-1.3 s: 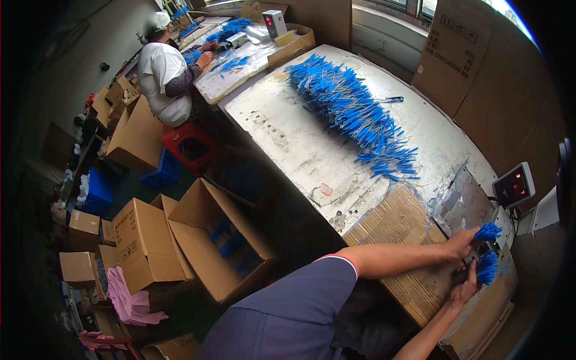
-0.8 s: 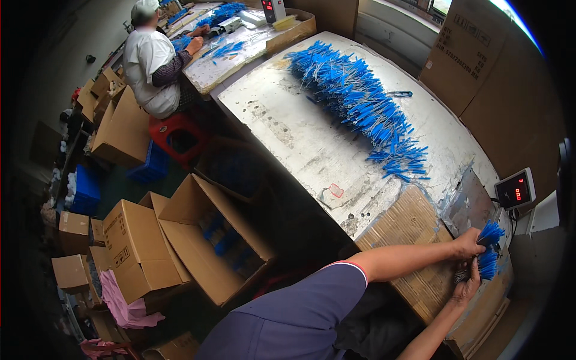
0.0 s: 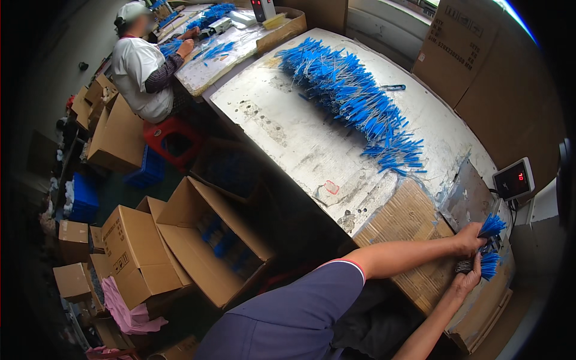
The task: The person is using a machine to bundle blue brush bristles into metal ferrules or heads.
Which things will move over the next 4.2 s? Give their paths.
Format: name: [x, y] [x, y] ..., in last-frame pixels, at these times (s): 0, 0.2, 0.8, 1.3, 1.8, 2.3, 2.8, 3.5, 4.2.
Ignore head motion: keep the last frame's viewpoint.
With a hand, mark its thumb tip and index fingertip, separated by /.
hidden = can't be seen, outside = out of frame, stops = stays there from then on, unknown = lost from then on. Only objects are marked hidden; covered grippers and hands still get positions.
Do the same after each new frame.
smaller bunch of blue-tipped wires: [491, 227] [490, 217] [491, 218] [494, 229] [477, 198] [476, 200] [481, 207] [483, 233] [484, 220]
thick bunch of blue-tipped wires: [485, 265] [486, 274] [487, 259] [489, 278] [488, 263] [487, 264] [488, 265] [486, 271] [488, 262]
left hand: [482, 243]/[491, 233] [484, 234]/[489, 225] [485, 236]/[490, 231] [489, 241]/[494, 228] [479, 211]/[476, 210] [477, 211]/[475, 209] [477, 215]/[476, 212] [472, 231]/[474, 230] [473, 223]/[473, 221]
right hand: [478, 254]/[478, 249] [482, 261]/[479, 262] [477, 254]/[479, 252] [478, 270]/[482, 268] [477, 255]/[480, 259] [477, 256]/[479, 260] [478, 256]/[479, 259] [478, 262]/[478, 265] [477, 256]/[476, 258]

